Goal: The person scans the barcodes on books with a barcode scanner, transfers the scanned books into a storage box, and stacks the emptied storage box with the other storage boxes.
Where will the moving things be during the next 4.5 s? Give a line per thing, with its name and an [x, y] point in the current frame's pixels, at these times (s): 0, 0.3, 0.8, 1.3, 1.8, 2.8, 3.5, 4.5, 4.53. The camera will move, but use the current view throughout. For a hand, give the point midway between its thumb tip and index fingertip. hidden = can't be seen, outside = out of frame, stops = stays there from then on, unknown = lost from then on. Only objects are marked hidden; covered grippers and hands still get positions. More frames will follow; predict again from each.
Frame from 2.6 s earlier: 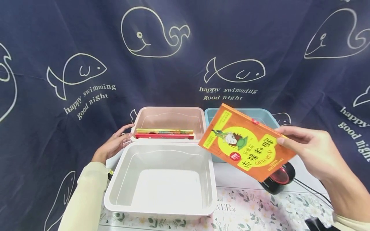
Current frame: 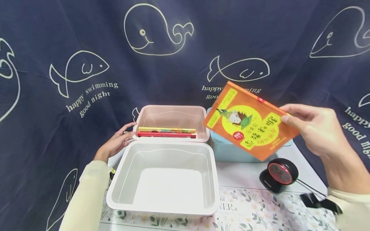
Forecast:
orange book with yellow circle: [252, 121] [232, 107] [199, 99] [180, 103] [170, 118] [166, 129] stops
right hand: [283, 115] [260, 99] [223, 90] [199, 94] [188, 111] [181, 129] stops

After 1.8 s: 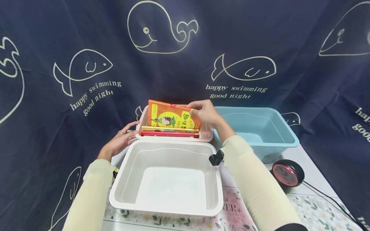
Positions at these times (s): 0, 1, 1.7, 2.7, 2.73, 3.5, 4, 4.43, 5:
orange book with yellow circle: [174, 118] [171, 128] [170, 129] [171, 128] [171, 128] [183, 129] stops
left hand: [141, 127] [141, 128] [141, 128] [140, 128] [140, 128] [128, 137] [123, 158] [126, 164] [126, 164]
right hand: [192, 111] [185, 129] [185, 130] [185, 129] [185, 129] [194, 122] [219, 152] [222, 168] [222, 169]

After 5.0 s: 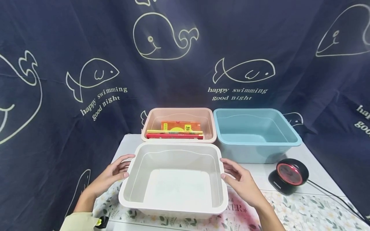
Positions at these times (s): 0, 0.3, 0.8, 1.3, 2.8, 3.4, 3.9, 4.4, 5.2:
white plastic storage box: [174, 179] [174, 179] [174, 179] [188, 174] [266, 109] [267, 108] [268, 109] [263, 117] [258, 123]
left hand: [133, 165] [133, 165] [134, 165] [141, 160] [214, 90] [220, 89] [223, 91] [222, 103] [220, 115]
right hand: [225, 168] [225, 168] [226, 167] [245, 163] [321, 91] [313, 90] [311, 92] [304, 106] [294, 115]

